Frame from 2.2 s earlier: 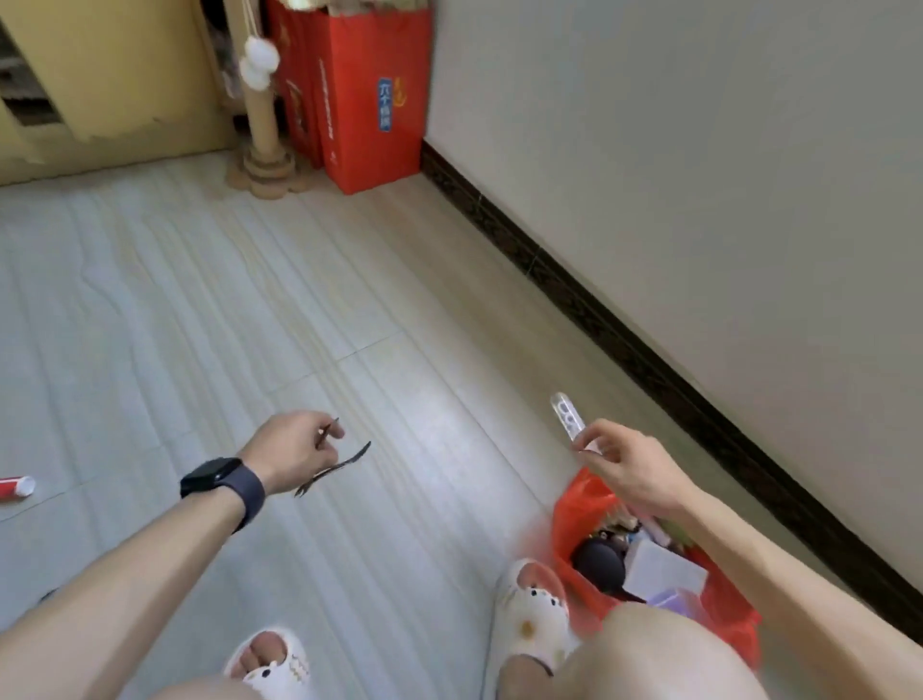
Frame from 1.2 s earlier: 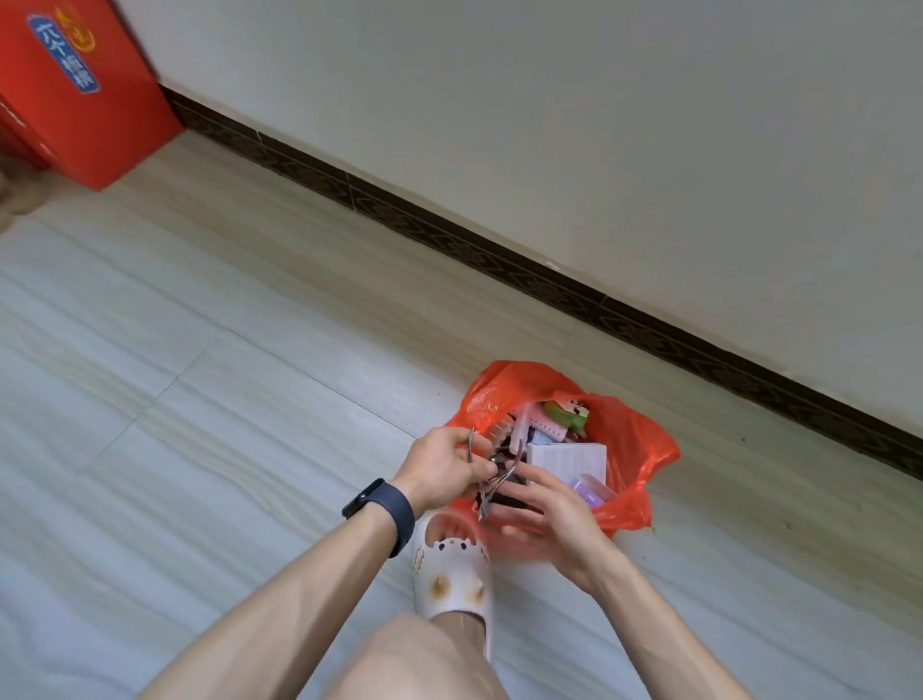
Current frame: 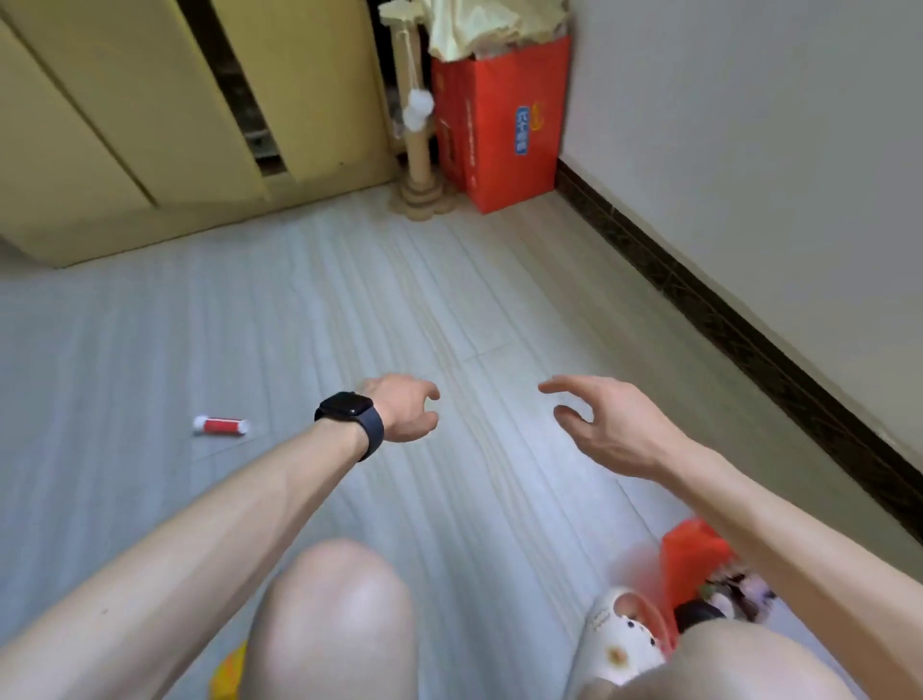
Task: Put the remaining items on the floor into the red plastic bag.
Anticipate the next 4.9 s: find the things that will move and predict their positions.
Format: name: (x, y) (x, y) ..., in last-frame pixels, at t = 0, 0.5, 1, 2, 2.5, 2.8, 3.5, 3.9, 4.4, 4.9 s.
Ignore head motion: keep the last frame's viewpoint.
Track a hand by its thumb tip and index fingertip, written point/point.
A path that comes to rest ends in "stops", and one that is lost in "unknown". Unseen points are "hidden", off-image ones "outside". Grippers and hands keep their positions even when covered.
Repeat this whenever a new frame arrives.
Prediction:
yellow egg-shaped container: (228, 674) (228, 674) (262, 567) (391, 480) (582, 395) (729, 549) (753, 596) (761, 594) (740, 590) (740, 590)
small dark bottle with pink label: hidden (253, 520) (253, 520) (405, 449) (682, 447) (828, 650) (812, 610) (809, 593) stops
left hand: (435, 409)/(437, 390) (261, 643)/(249, 596) (280, 562)/(262, 540) (383, 502)/(413, 453) (587, 424)/(601, 363) (743, 582)/(752, 525) (764, 619)/(774, 573) (765, 615)/(778, 600) (498, 420)/(500, 397) (259, 438)/(260, 421)
right hand: (560, 407)/(540, 386) (341, 493)/(331, 479) (380, 540)/(373, 526) (411, 444)/(417, 446) (694, 445)/(698, 455) (839, 672)/(829, 675) (826, 641)/(833, 624) (831, 627)/(817, 604) (612, 430)/(596, 412) (368, 412)/(360, 392)

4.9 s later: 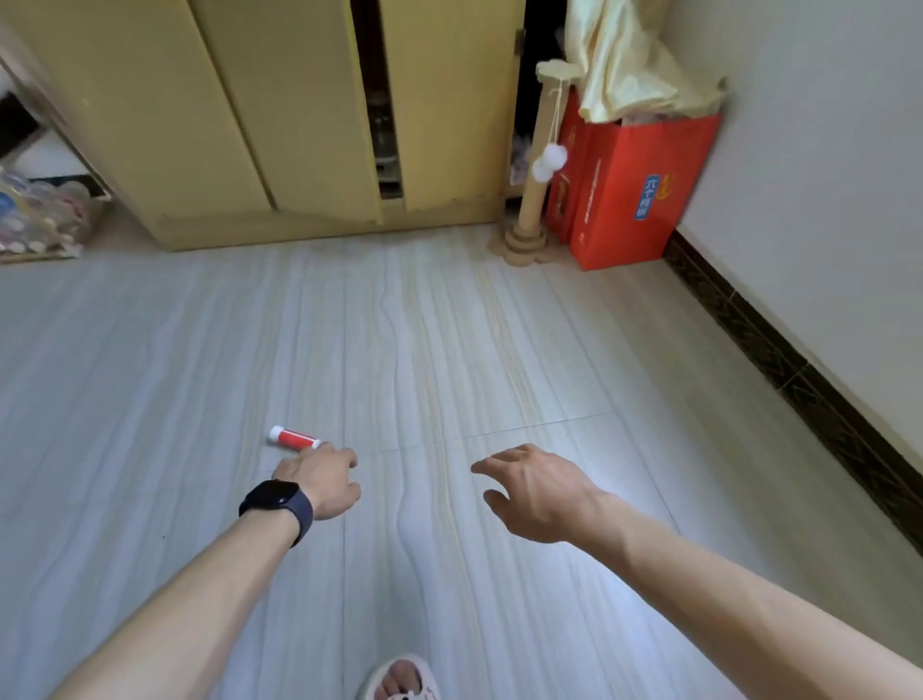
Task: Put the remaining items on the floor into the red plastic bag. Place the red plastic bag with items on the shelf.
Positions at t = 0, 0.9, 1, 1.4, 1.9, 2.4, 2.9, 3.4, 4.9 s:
red tube with white ends: (296, 440) (349, 458) (388, 477) (649, 463) outside outside outside outside hidden
left hand: (355, 480)/(354, 458) (348, 457)/(340, 461) (396, 455)/(385, 465) (629, 433)/(624, 456) outside/(859, 672) outside outside outside unknown
right hand: (487, 485)/(474, 457) (447, 520)/(448, 482) (438, 505)/(450, 487) (659, 479)/(656, 488) outside outside outside outside unknown

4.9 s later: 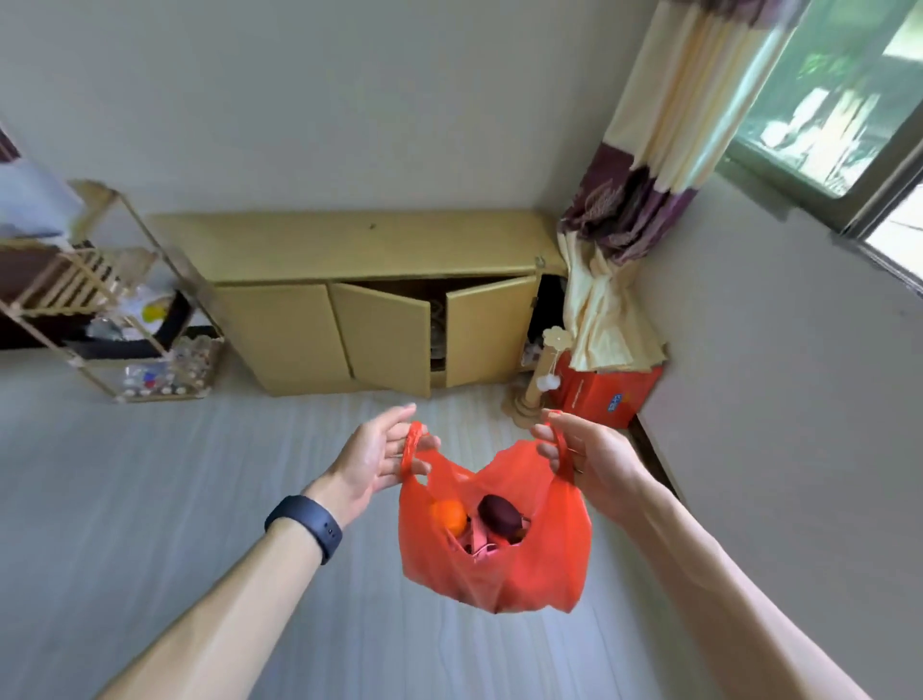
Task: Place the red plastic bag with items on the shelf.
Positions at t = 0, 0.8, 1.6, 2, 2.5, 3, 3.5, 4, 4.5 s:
red plastic bag: (495, 537) (261, 414) (158, 305) (93, 208) outside (36, 148) (63, 176) (95, 186) (115, 232)
left hand: (416, 408)/(432, 432) (61, 255)/(106, 285) outside outside outside outside outside outside (15, 151)/(27, 163)
right hand: (547, 417)/(540, 417) (224, 266)/(223, 275) (62, 153)/(67, 164) outside outside outside outside outside/(21, 79) (32, 122)/(35, 131)

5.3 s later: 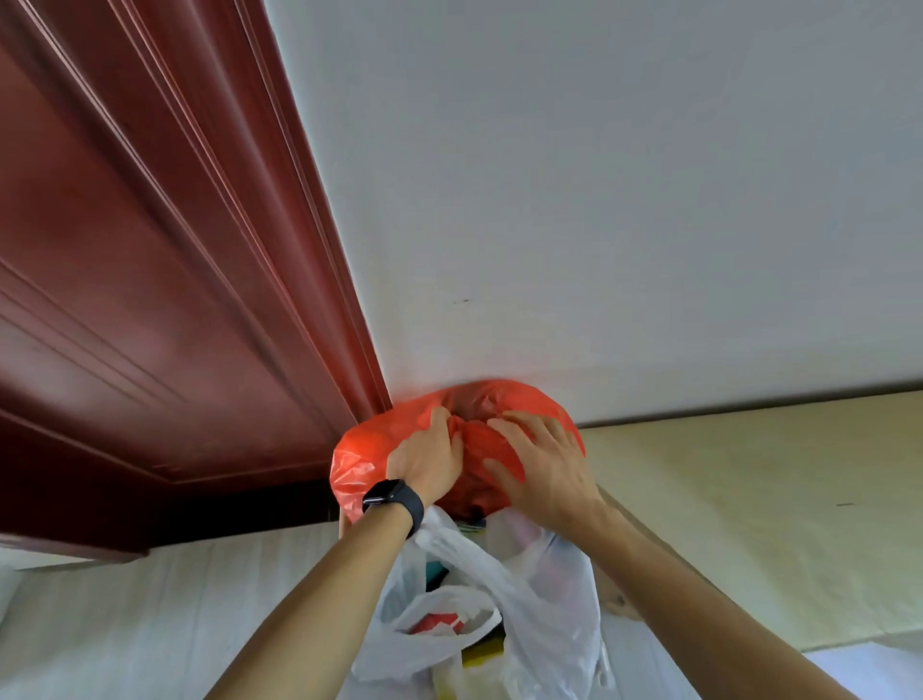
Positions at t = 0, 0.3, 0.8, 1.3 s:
left hand: (458, 427)/(447, 422) (457, 438)/(456, 410) (449, 447)/(450, 414) (451, 451)/(455, 429)
right hand: (493, 460)/(492, 425) (483, 438)/(473, 402) (474, 449)/(484, 404) (473, 462)/(480, 409)

